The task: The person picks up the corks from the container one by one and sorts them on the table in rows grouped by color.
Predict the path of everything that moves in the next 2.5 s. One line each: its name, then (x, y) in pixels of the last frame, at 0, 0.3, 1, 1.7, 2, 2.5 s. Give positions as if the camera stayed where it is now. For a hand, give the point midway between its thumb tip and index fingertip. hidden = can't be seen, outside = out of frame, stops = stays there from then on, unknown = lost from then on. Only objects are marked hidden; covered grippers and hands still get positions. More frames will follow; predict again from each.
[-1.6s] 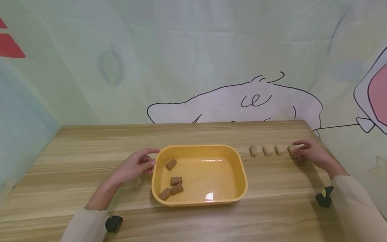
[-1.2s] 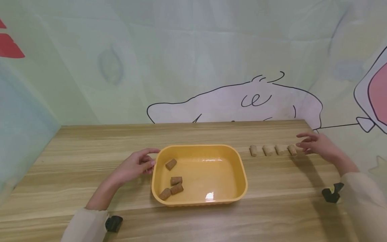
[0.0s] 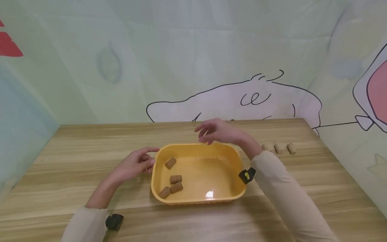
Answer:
dark brown cork: (175, 179) (175, 179) (175, 179) (176, 174) (176, 168) (196, 140)
right hand: (191, 137) (175, 155) (166, 177) (168, 173) (169, 167) (188, 140)

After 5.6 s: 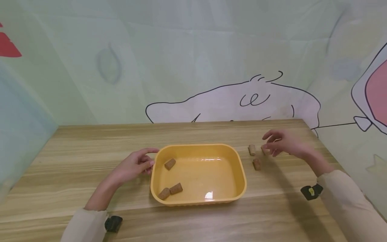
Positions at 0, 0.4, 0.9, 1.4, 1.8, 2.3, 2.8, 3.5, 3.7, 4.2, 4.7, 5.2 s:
dark brown cork: (175, 189) (175, 189) (175, 189) (175, 189) (175, 189) (176, 189) (177, 190) (180, 191) (178, 187) (183, 165) (206, 145) (247, 142)
right hand: (254, 143) (244, 134) (215, 131) (186, 140) (169, 169) (171, 185) (173, 185) (173, 187) (171, 184) (177, 165) (199, 144) (237, 140)

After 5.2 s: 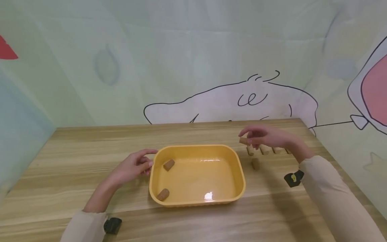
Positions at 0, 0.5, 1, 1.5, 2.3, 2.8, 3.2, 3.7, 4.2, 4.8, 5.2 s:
dark brown cork: (245, 141) (272, 151) (270, 161) stops
right hand: (235, 139) (262, 149) (261, 161) (259, 160) (258, 159) (259, 160) (259, 160) (262, 156) (251, 131) (193, 135) (167, 156)

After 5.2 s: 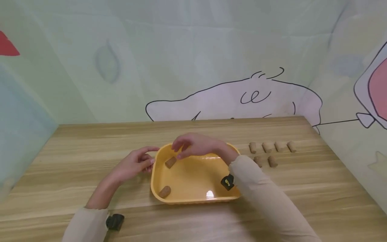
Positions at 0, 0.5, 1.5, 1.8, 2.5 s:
dark brown cork: (171, 162) (171, 162) (170, 172) (172, 170) (200, 140)
right hand: (169, 154) (165, 163) (161, 171) (163, 169) (192, 139)

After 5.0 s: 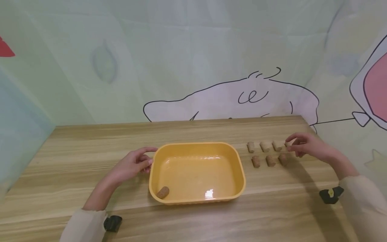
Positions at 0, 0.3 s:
right hand: (277, 144) (264, 128)

